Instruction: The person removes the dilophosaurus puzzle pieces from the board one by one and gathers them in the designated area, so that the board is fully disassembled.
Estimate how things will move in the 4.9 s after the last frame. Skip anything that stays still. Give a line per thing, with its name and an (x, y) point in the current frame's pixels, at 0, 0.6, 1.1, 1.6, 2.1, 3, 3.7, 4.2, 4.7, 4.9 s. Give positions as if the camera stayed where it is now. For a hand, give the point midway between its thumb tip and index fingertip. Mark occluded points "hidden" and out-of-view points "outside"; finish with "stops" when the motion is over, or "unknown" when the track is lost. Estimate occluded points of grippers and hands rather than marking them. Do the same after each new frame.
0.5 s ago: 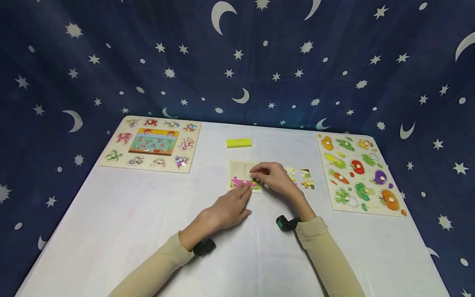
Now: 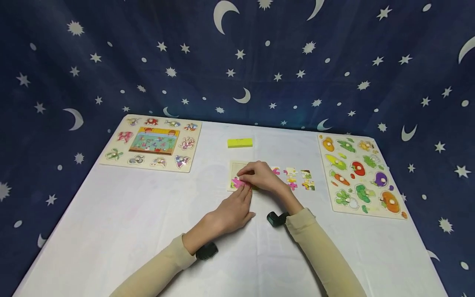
pink jigsaw piece with green edge: (235, 183) (235, 183) (234, 180) (256, 179) (275, 189) (278, 196) stops
right hand: (240, 177) (238, 180) (238, 178) (260, 175) (280, 187) (283, 193) (271, 186) (253, 180) (244, 182) (244, 183)

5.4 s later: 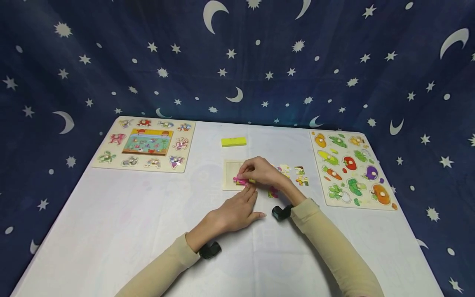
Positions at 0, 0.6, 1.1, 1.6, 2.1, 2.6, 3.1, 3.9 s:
mostly pink jigsaw piece: (241, 181) (273, 186) (288, 191) (288, 193) hidden hidden hidden hidden
right hand: (241, 178) (274, 184) (289, 188) (289, 188) (265, 181) (249, 182) stops

